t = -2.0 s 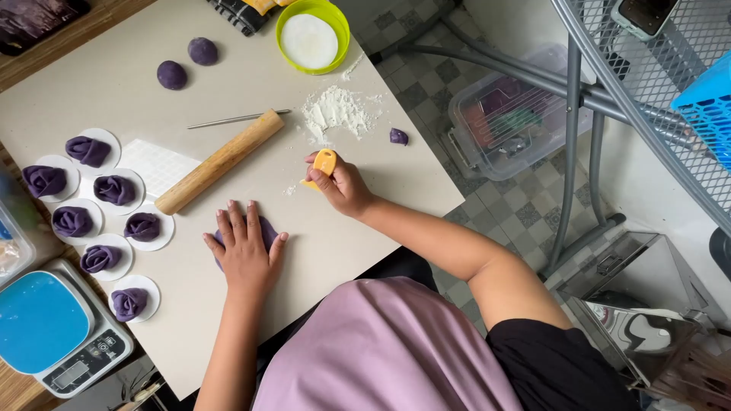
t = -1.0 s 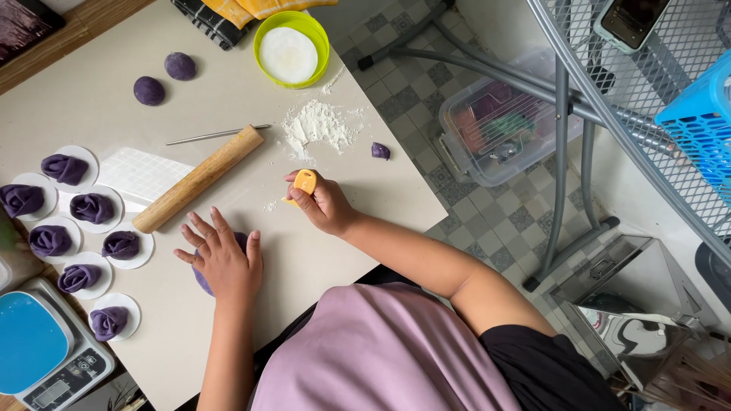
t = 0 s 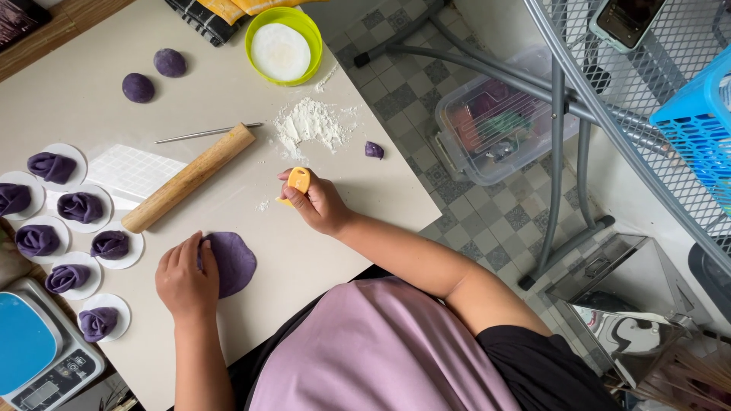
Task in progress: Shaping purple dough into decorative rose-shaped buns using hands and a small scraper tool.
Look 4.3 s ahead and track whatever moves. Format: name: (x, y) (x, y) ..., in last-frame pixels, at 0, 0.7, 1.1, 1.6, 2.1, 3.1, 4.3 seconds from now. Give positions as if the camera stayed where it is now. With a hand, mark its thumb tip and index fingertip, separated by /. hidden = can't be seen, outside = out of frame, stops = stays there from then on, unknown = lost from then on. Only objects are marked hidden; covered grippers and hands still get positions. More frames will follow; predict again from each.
yellow plastic scraper: (296, 184) (297, 182) (297, 181) (296, 179) (303, 167) (226, 272) (215, 243)
left hand: (204, 240)/(199, 235) (216, 241)/(205, 237) (225, 243)/(204, 229) (227, 246)/(198, 226) (149, 252)/(161, 217) (87, 259)/(151, 215) (92, 258)/(153, 217)
right hand: (289, 191)/(283, 182) (291, 189)/(284, 179) (291, 187)/(285, 177) (291, 184)/(284, 173) (303, 165)/(298, 153) (221, 279)/(218, 271) (205, 253)/(211, 242)

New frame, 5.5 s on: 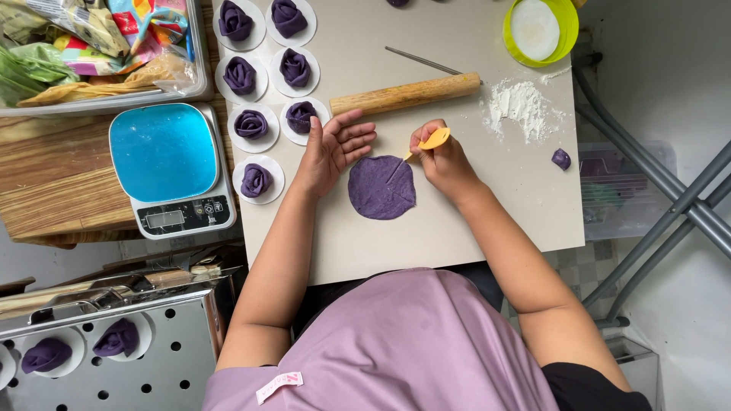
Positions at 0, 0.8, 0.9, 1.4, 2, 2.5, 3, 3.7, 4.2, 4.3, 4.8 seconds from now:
yellow plastic scraper: (429, 143) (386, 163) (385, 165) (382, 150) (374, 177) (365, 184) (381, 165) (397, 204) (386, 238) (409, 206) (456, 173)
left hand: (311, 117)/(361, 113) (289, 112)/(348, 106) (290, 111)/(349, 105) (282, 113)/(341, 103) (262, 120)/(334, 94) (263, 120)/(335, 95) (264, 119)/(337, 97) (266, 118)/(338, 97) (307, 120)/(348, 104) (348, 131)/(357, 111) (346, 132)/(355, 127)
right hand: (413, 146)/(425, 143) (375, 173)/(369, 156) (375, 174)/(369, 157) (368, 163)/(369, 149) (364, 185)/(354, 181) (359, 189)/(353, 192) (362, 176)/(361, 167) (383, 212)/(387, 202) (377, 246)/(373, 232) (395, 226)/(398, 208) (396, 175)/(396, 153)

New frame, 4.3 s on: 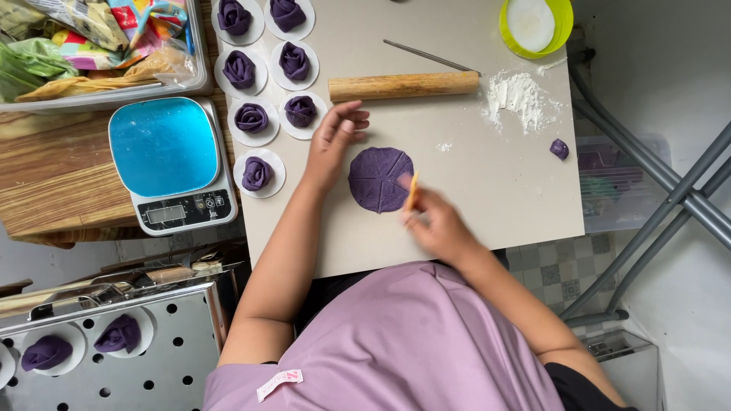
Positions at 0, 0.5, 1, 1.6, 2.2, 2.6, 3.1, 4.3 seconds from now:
yellow plastic scraper: (411, 194) (452, 155) stops
flattened purple dough piece: (380, 179) (380, 179) (375, 194) (385, 198) (390, 199) (389, 198) (397, 196) (404, 192)
left hand: (349, 120)/(358, 101) (347, 122)/(356, 116) (355, 131)/(358, 121) (362, 171)/(362, 172) (366, 171)/(363, 177) (367, 177)/(365, 174) (375, 188)/(371, 171) (383, 193)/(376, 169)
right hand: (398, 214)/(400, 196) (397, 165)/(396, 143) (360, 160)/(369, 156) (364, 172)/(364, 159) (370, 167)/(374, 164) (372, 169)/(373, 164) (377, 167)/(380, 162) (388, 179)/(393, 174)

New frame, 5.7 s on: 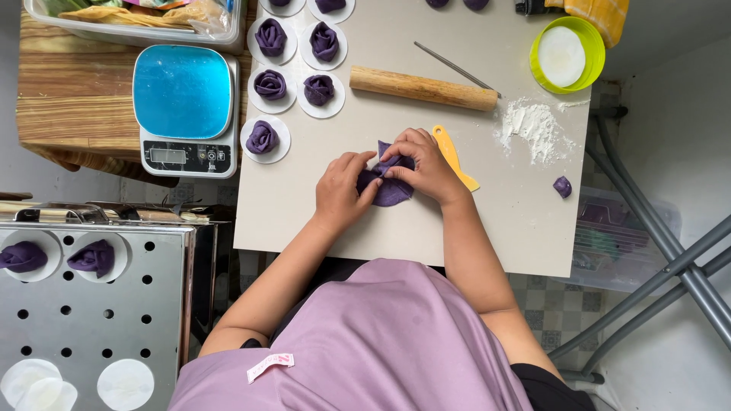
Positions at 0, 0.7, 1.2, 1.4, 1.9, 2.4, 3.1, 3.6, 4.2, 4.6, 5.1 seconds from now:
left hand: (377, 181)/(373, 157) (372, 178)/(369, 174) (370, 156)/(367, 144) (374, 140)/(379, 121) (376, 147)/(376, 149) (375, 152)/(376, 149) (374, 154)/(375, 147) (375, 150)/(379, 143) (375, 156)/(376, 156) (369, 163)/(374, 159) (368, 170)/(370, 167)
right hand: (382, 173)/(386, 161) (391, 145)/(397, 147) (389, 143)/(392, 143) (387, 146)/(393, 147) (385, 145)/(389, 142) (381, 151)/(391, 153) (378, 157)/(386, 146) (384, 156)/(388, 150) (396, 164)/(395, 158) (390, 173)/(395, 165) (388, 173)/(393, 167)

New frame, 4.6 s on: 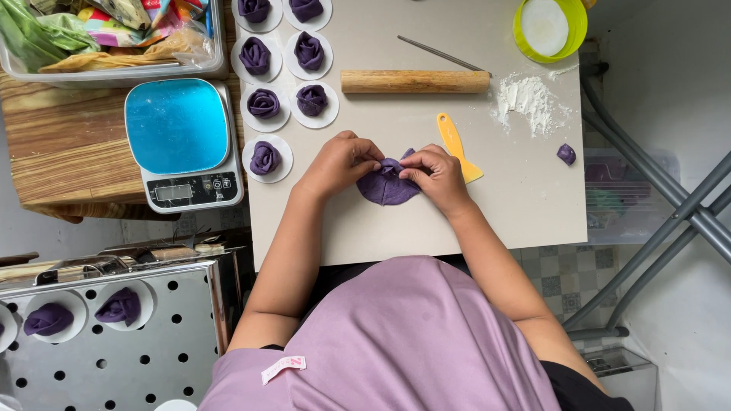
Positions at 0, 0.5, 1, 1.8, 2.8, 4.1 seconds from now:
left hand: (377, 165)/(381, 161) (377, 172)/(378, 168) (377, 176)/(379, 166) (391, 175)/(386, 166) (392, 168)/(390, 162) (362, 176)/(359, 178)
right hand: (398, 171)/(402, 162) (397, 171)/(401, 165) (398, 176)/(402, 146) (402, 162)/(396, 156) (399, 168)/(402, 165) (380, 196)/(382, 190)

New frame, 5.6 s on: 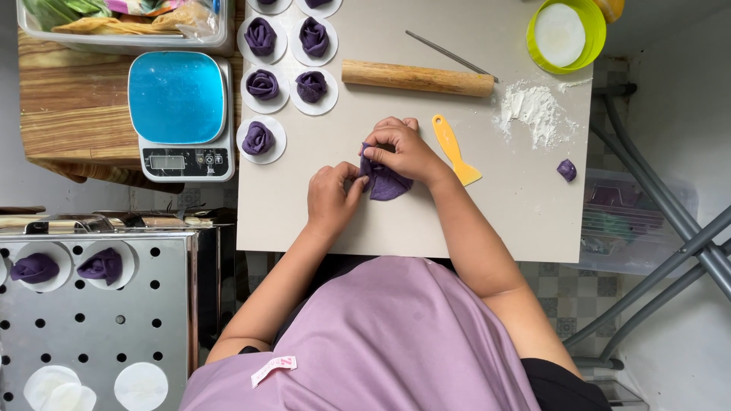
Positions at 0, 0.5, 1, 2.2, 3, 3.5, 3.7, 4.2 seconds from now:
left hand: (364, 179)/(358, 179) (367, 183)/(363, 183) (372, 187)/(369, 182) (378, 186)/(367, 158) (380, 203)/(364, 154) (375, 195)/(366, 160) (367, 190)/(363, 164) (364, 188)/(365, 179)
right hand: (360, 152)/(367, 156) (364, 154)/(368, 155) (375, 149)/(377, 149) (384, 154)/(386, 145) (388, 137)/(392, 133) (374, 205)/(383, 198) stops

